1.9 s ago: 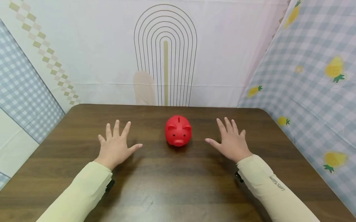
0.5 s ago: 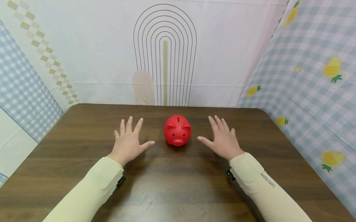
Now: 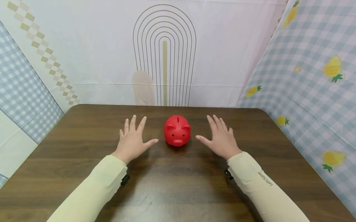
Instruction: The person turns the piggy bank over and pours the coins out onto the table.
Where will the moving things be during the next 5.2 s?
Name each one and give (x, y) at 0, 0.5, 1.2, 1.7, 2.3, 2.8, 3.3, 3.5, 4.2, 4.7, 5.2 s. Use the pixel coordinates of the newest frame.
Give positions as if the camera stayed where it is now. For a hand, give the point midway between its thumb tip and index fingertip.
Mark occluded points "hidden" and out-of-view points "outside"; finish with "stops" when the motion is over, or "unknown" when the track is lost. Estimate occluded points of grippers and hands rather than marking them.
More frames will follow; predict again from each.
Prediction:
right hand: (203, 126) (201, 126) (197, 125) (193, 125) (190, 127) (188, 129) (185, 129) stops

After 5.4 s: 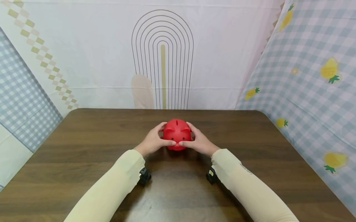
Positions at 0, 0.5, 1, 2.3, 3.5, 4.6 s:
red piggy bank: (177, 134) (178, 134) (178, 134) (181, 132) (185, 131) (185, 132)
left hand: (174, 133) (175, 132) (174, 130) (176, 129) (174, 132) (179, 138)
right hand: (183, 132) (184, 131) (184, 130) (187, 128) (190, 125) (190, 126)

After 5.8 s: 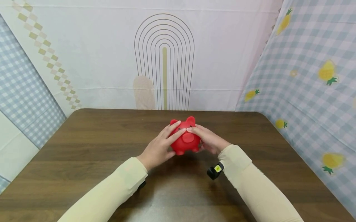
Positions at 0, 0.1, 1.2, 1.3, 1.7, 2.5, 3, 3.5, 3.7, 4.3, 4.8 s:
red piggy bank: (185, 136) (185, 136) (184, 138) (184, 138) (183, 136) (180, 132) (177, 129) (176, 128) (176, 129) (177, 128) (177, 126)
round black stopper plug: hidden hidden hidden hidden (187, 151) (185, 143) (183, 139) (183, 137) (183, 137) (184, 134) (186, 133)
left hand: (182, 141) (183, 142) (183, 144) (183, 143) (182, 140) (177, 132) (174, 128) (173, 127) (173, 126) (174, 126) (175, 124)
right hand: (188, 129) (188, 129) (188, 131) (188, 131) (189, 128) (194, 121) (197, 123) (196, 128) (194, 130) (190, 135) (188, 134)

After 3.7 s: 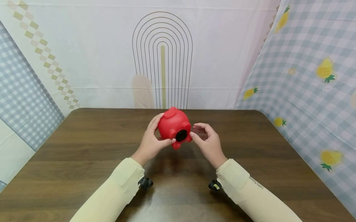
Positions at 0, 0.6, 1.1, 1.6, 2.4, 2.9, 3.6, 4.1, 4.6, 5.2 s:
right hand: (193, 129) (189, 134) (187, 133) (186, 132) (185, 132) (185, 133) (183, 135) (185, 135) stops

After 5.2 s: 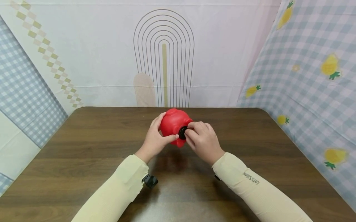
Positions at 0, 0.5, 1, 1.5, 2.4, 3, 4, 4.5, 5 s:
round black stopper plug: (184, 133) (186, 132) (192, 130) (196, 129) (208, 128) (216, 128) (219, 133) (220, 135) (219, 138)
right hand: (188, 133) (190, 132) (195, 130) (200, 129) (211, 128) (218, 129) (222, 134) (222, 135) (223, 137)

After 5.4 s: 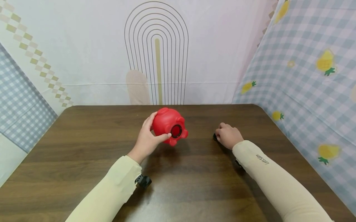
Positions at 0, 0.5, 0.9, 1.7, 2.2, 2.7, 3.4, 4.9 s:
red piggy bank: (169, 126) (170, 126) (170, 127) (171, 127) (173, 129) (177, 131) (178, 134) (183, 137)
left hand: (166, 122) (166, 122) (167, 124) (169, 125) (172, 128) (175, 131) (177, 134) (181, 141)
right hand: (219, 137) (220, 137) (220, 137) (212, 129) (206, 128) (201, 126) (196, 120) (186, 122)

